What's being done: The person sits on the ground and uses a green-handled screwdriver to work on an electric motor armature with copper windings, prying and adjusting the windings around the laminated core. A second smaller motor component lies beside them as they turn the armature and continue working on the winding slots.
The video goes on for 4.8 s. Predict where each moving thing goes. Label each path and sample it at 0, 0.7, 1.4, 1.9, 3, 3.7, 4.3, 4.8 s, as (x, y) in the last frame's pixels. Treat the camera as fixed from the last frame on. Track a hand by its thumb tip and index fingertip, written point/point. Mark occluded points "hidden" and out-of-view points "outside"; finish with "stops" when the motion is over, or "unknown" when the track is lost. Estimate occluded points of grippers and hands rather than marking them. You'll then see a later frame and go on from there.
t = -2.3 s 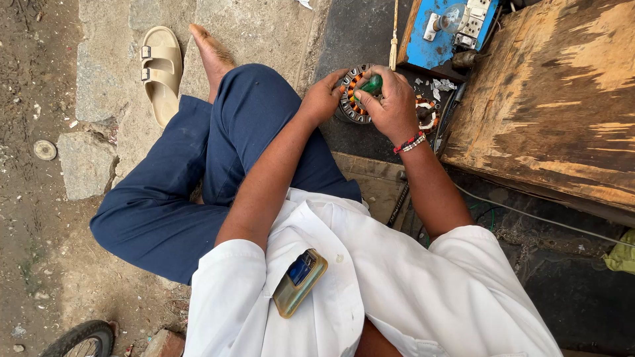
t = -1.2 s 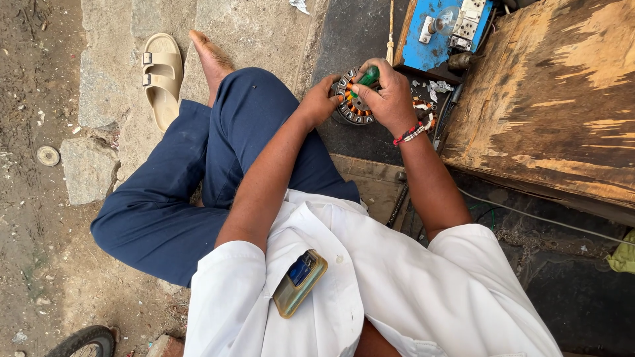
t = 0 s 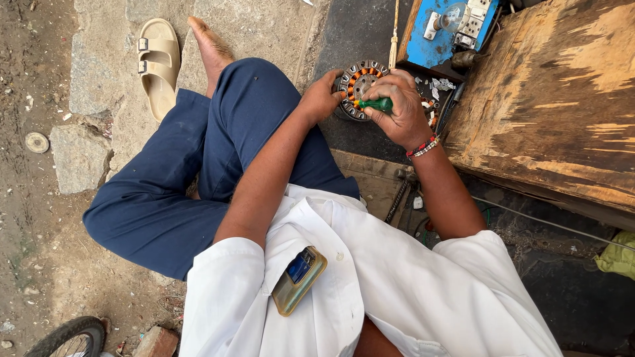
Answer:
green-handled screwdriver: (371, 104) (370, 115) (372, 105) (367, 114) (369, 89) (364, 87) (368, 80) (364, 87)
left hand: (343, 96)/(340, 70) (346, 94)/(343, 68) (346, 91)/(343, 69) (347, 88)/(343, 68) (337, 86)/(335, 76) (342, 80)/(335, 81) stops
right hand: (363, 110)/(372, 99) (362, 124)/(371, 111) (364, 112)/(374, 101) (358, 119)/(366, 108) (363, 94)/(373, 80) (358, 89)/(370, 77) (363, 76)/(376, 63) (355, 95)/(365, 81)

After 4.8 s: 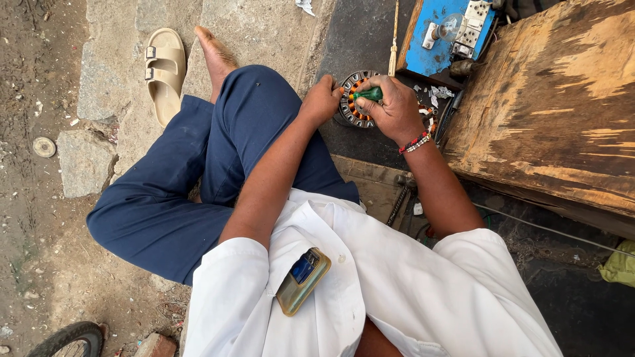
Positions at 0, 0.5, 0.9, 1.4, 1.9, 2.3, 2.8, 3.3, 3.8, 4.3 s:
green-handled screwdriver: (364, 94) (362, 100) (366, 96) (369, 84) (367, 87) (366, 84) (373, 84) (382, 77) (372, 83) (370, 79)
right hand: (356, 102)/(365, 88) (354, 111)/(359, 94) (359, 106)/(365, 92) (366, 84)/(374, 71) (360, 86)/(371, 72) (359, 84)/(369, 72) (369, 79)/(379, 69) (380, 76)/(390, 65) (369, 86)/(374, 73) (360, 79)/(361, 67)

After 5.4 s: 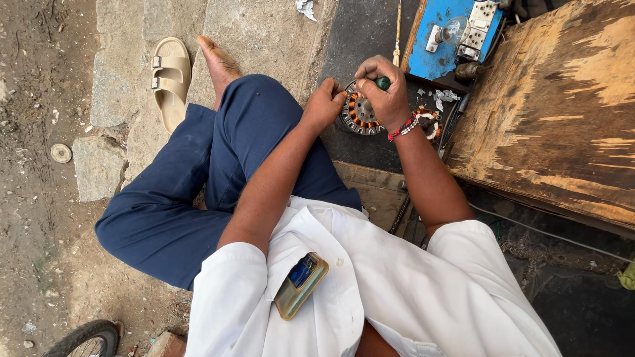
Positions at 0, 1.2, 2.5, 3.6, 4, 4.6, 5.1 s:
right hand: (362, 81)/(360, 78) (364, 90)/(364, 91) (370, 88)/(370, 89) (381, 71)/(380, 67) (371, 75)/(369, 69) (353, 79)/(361, 64) (359, 91)/(365, 83)

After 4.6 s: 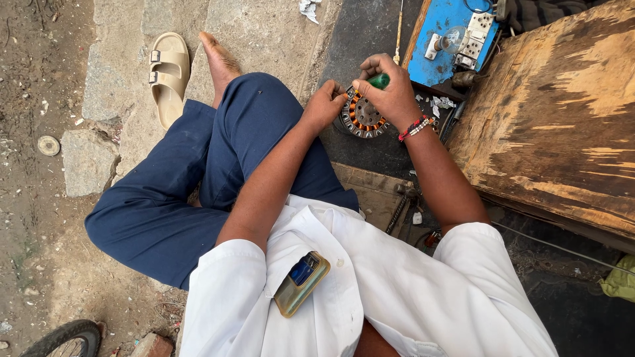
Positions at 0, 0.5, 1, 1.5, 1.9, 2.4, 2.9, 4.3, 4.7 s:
green-handled screwdriver: (371, 84) (371, 91) (369, 96) (371, 97) (378, 91) (371, 98) (367, 92) (361, 91) (395, 80)
right hand: (354, 81)/(362, 68) (359, 94)/(366, 86) (364, 99)/(364, 90) (365, 102)/(365, 94) (369, 94)/(370, 88) (364, 104)/(364, 98) (360, 100)/(357, 91) (350, 96)/(354, 95) (387, 77)/(384, 76)

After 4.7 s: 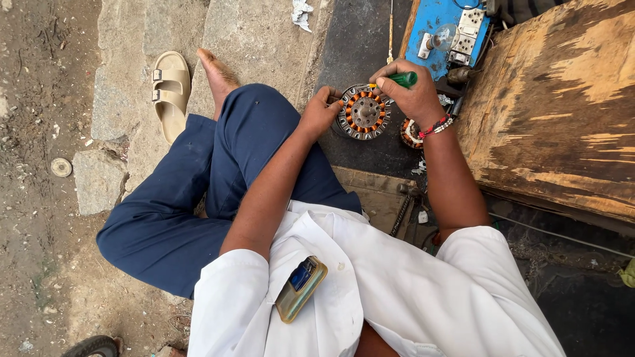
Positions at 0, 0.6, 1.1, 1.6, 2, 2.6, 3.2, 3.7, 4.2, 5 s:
green-handled screwdriver: (389, 81) (375, 91) (374, 98) (375, 100) (373, 101) (355, 85) (364, 88) (362, 90) (439, 110) (396, 127)
left hand: (342, 101)/(342, 92) (342, 105)/(341, 95) (347, 97)/(342, 96) (346, 96)/(341, 94) (345, 96)/(340, 95) (345, 92)/(340, 93) (344, 96)/(339, 95) (344, 95)/(339, 97) (339, 95)/(334, 92) (329, 113)/(332, 99)
right hand: (381, 78)/(378, 78) (359, 95)/(361, 91) (361, 101)/(362, 98) (363, 104)/(363, 103) (359, 106)/(361, 103) (339, 86)/(350, 92) (348, 83)/(357, 89) (349, 83)/(358, 90) (428, 93)/(427, 106) (386, 113)/(383, 116)

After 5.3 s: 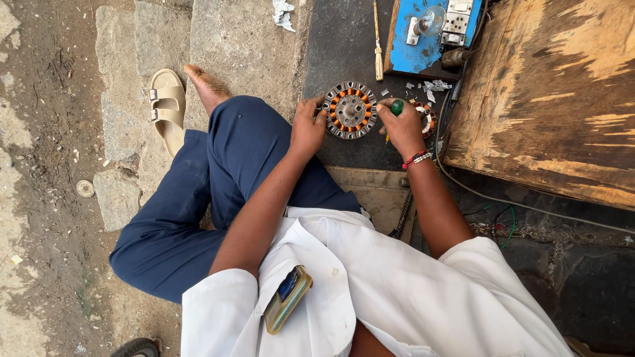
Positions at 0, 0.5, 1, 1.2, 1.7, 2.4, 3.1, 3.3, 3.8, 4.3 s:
green-handled screwdriver: (394, 115) (418, 106) (442, 90) (434, 109) (409, 119) (396, 121) (389, 135) (392, 129) (390, 134) (395, 125)
large motor armature with copper windings: (350, 110) (356, 102) (356, 99) (351, 103) (349, 108) stops
left hand: (323, 112)/(324, 96) (335, 94)/(322, 72) (352, 98)/(328, 66) (343, 116)/(324, 79) (347, 142)/(324, 89) (353, 147)/(329, 87) (356, 151)/(340, 85) (357, 151)/(344, 83) (358, 147)/(347, 84) (361, 145)/(347, 80)
right hand: (379, 105)/(379, 105) (408, 88)/(406, 89) (426, 78)/(429, 84) (424, 92)/(430, 101) (403, 108)/(400, 109) (378, 119)/(383, 118) (372, 137)/(391, 131) (380, 124)/(396, 124) (374, 131)/(380, 126) (379, 118)/(384, 119)

